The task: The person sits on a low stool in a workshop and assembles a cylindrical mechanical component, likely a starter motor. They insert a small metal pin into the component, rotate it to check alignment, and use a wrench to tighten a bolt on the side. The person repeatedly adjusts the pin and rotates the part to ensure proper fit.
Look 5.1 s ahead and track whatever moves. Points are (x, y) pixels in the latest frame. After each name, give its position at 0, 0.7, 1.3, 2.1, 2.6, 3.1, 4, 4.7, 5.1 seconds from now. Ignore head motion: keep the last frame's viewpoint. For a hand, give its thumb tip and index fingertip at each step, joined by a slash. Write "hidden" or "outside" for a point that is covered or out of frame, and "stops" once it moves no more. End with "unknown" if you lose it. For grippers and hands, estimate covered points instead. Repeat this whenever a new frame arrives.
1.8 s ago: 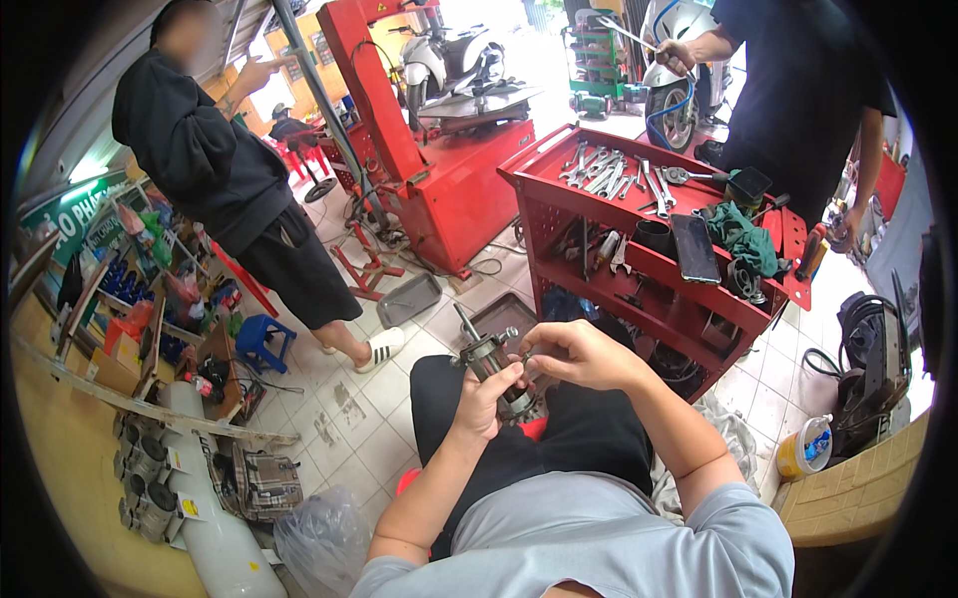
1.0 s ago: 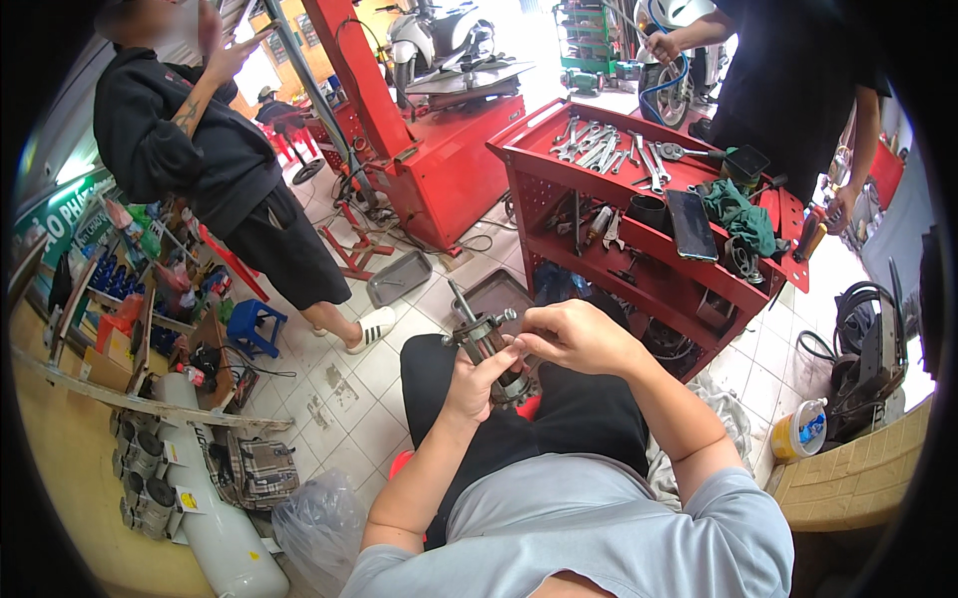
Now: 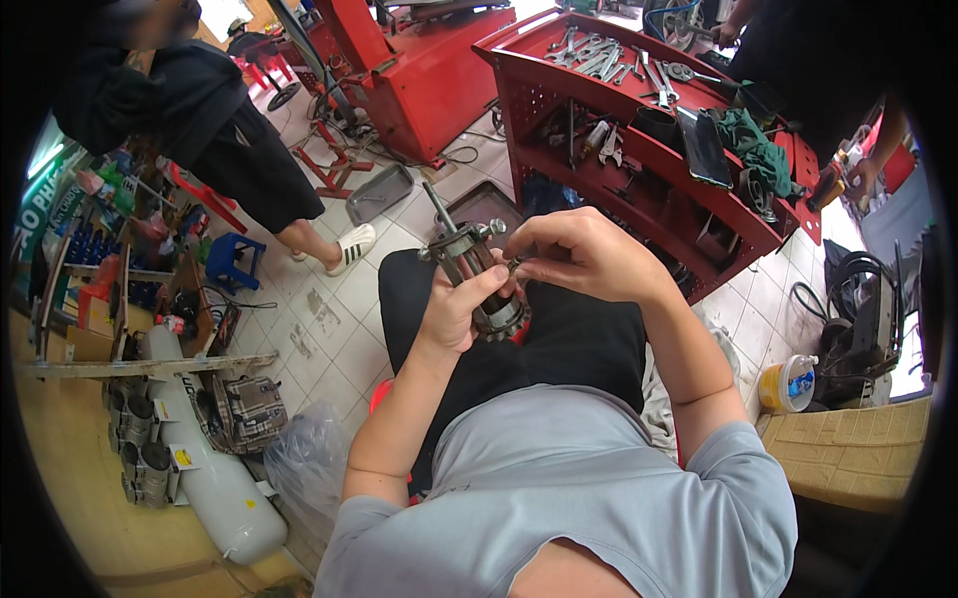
small silver bolt: (513, 265) (515, 271) (512, 272) (509, 274) (511, 273) (508, 246) (502, 242) (496, 243) (503, 254)
left hand: (499, 271)/(497, 240) (499, 278)/(503, 241) (502, 283)/(502, 247) (495, 281)/(491, 230) (497, 277)/(497, 239) (457, 249)/(474, 239) (470, 249)/(492, 242) (468, 250)/(482, 242) (471, 253)/(482, 246)
right hand: (527, 273)/(518, 252) (527, 278)/(515, 262) (510, 293)/(529, 262) (538, 294)/(548, 271) (525, 284)/(515, 263) (534, 242)/(520, 223) (520, 246)/(513, 221) (527, 264)/(514, 227) (536, 267)/(527, 243)

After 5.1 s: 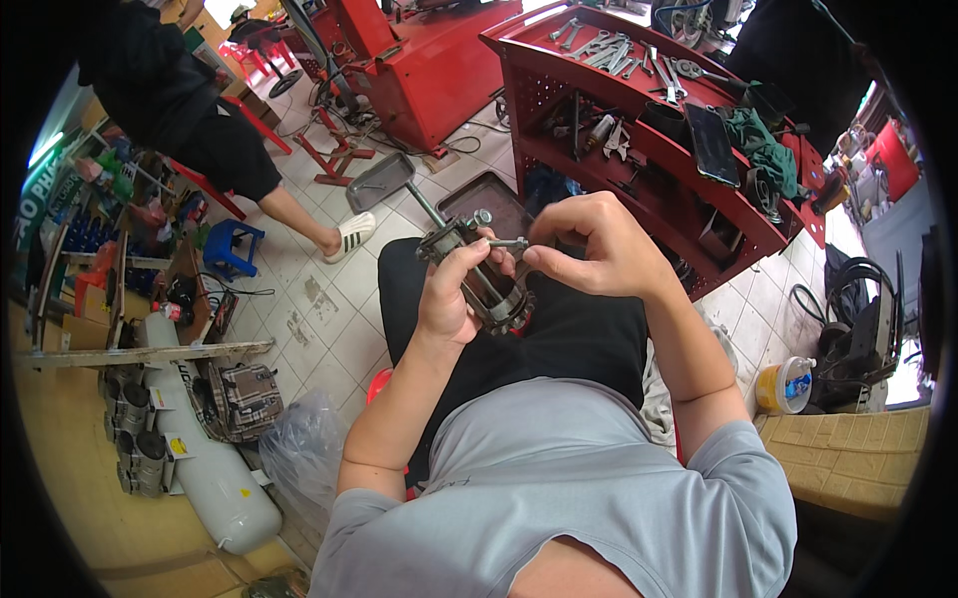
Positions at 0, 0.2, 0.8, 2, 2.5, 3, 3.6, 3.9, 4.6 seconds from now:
right hand: (542, 257)/(533, 233) (538, 247)/(526, 231) (535, 240)/(527, 226) (527, 229)/(517, 223) (534, 245)/(519, 234) (535, 246)/(522, 233) (528, 253)/(509, 223) stops

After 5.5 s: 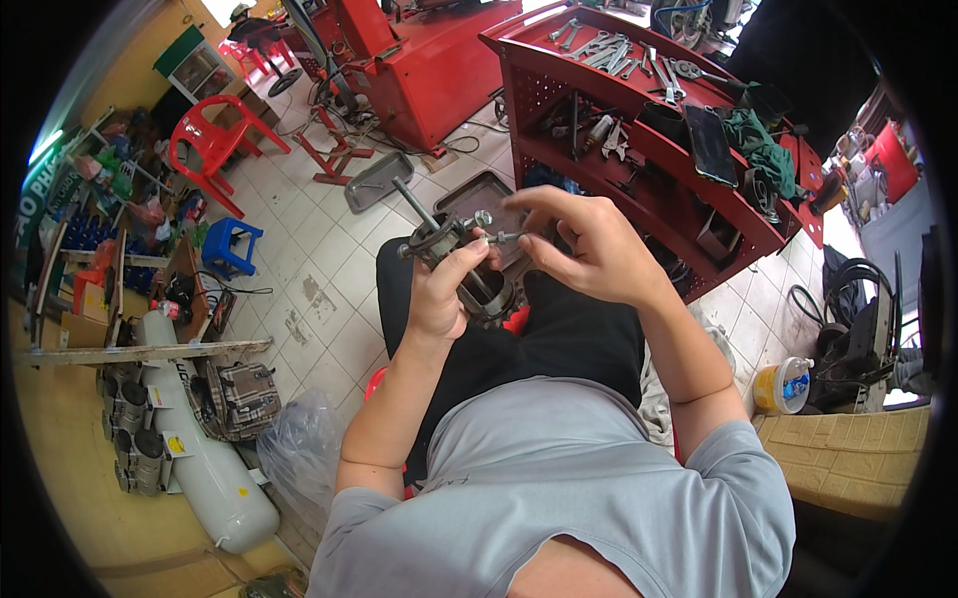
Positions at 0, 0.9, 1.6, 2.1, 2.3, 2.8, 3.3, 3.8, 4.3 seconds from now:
small silver bolt: (504, 238) (509, 238) (513, 222) (503, 222) (513, 204) (508, 216) (510, 213) (509, 219) (513, 239)
left hand: (475, 247)/(479, 234) (485, 246)/(484, 235) (472, 252)/(476, 215) (464, 247)/(469, 199) (466, 254)/(473, 205) (471, 252)/(477, 200) (476, 248)/(472, 194) (474, 246)/(475, 196) (496, 247)/(486, 210)
right hand: (536, 237)/(513, 214) (538, 249)/(513, 215) (541, 228)/(531, 210) (538, 225)/(528, 206) (544, 216)/(538, 198) (541, 216)/(535, 205) (540, 217)/(530, 199) (538, 223)/(525, 198) (538, 238)/(522, 212)

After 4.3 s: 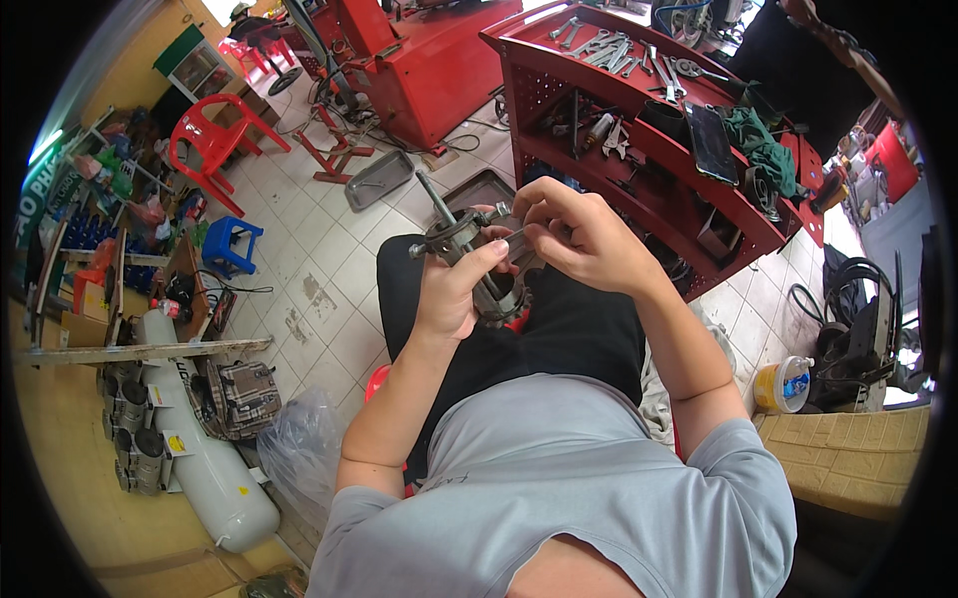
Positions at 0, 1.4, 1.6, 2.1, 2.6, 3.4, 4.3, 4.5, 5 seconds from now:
cylindrical metal assembly with central shaft: (474, 266) (483, 264) (487, 265) (480, 268) (489, 273) (490, 241) (495, 224) (509, 210) (508, 211)
small silver bolt: (513, 236) hidden hidden hidden hidden hidden (455, 250) hidden hidden
left hand: (496, 245)/(486, 208) (452, 216)/(486, 225) (455, 216)/(503, 221) (408, 240)/(488, 225) (428, 246)/(492, 233) (422, 227)/(468, 229) (494, 223)/(493, 218) (482, 229)/(479, 232) (491, 229)/(504, 215)
right hand: (539, 235)/(523, 210) (508, 238)/(493, 225) (510, 247)/(498, 230) (492, 262)/(487, 252) (482, 266)/(488, 268) (491, 227)/(500, 240) (503, 212)/(516, 231) (513, 200)/(523, 219) (515, 200)/(518, 218)

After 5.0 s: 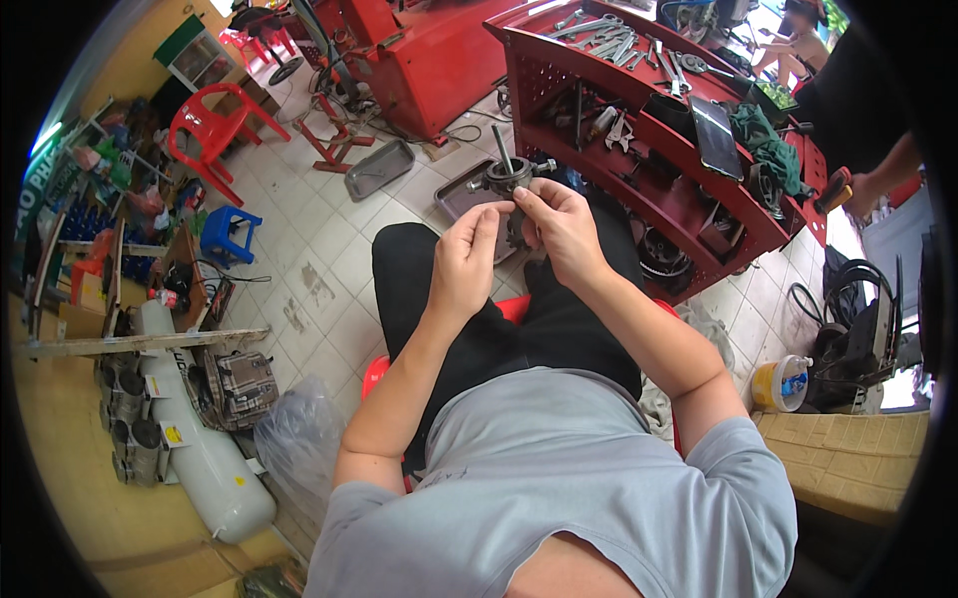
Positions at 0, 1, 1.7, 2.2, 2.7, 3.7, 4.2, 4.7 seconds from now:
left hand: (493, 217)/(506, 204) (507, 231)/(502, 201) (499, 227)/(491, 206) (502, 225)/(501, 203) (501, 233)/(502, 224) (493, 230)/(495, 220) (511, 242)/(516, 227) (501, 230)/(486, 216)
right hand: (518, 188)/(520, 206) (516, 193)/(520, 214) (515, 194)/(519, 213) (515, 195)/(518, 213) (509, 202)/(516, 221) stops

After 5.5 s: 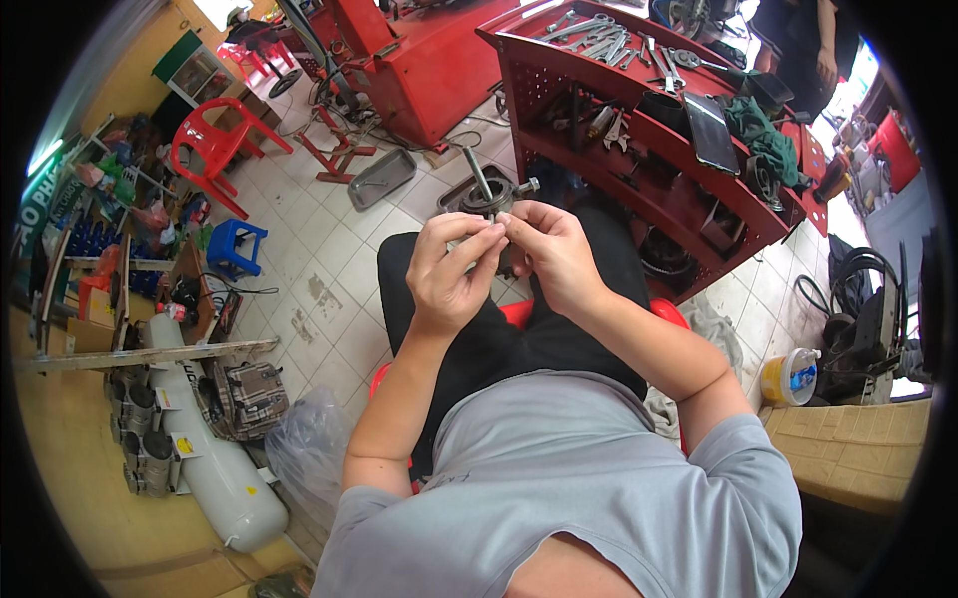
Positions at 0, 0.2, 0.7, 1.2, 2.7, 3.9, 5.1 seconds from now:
cylindrical metal assembly with central shaft: (489, 209) (490, 205) (491, 213) (465, 218) (480, 223) (476, 223) (442, 233)
small silver bolt: (491, 221) (493, 222) (497, 225) (481, 225) (489, 209) (505, 220) (493, 257)
left hand: (495, 239)/(495, 227) (494, 240)/(492, 221) (492, 239)/(484, 214) (469, 228)/(465, 210) (485, 228)/(484, 218) (489, 232)/(484, 216) (470, 247)/(461, 234)
right hand: (503, 213)/(507, 236) (504, 213)/(507, 234) (508, 209)/(512, 229) (499, 234)/(504, 224) (520, 232)/(511, 211) (515, 233)/(540, 226) (504, 281)/(523, 259)

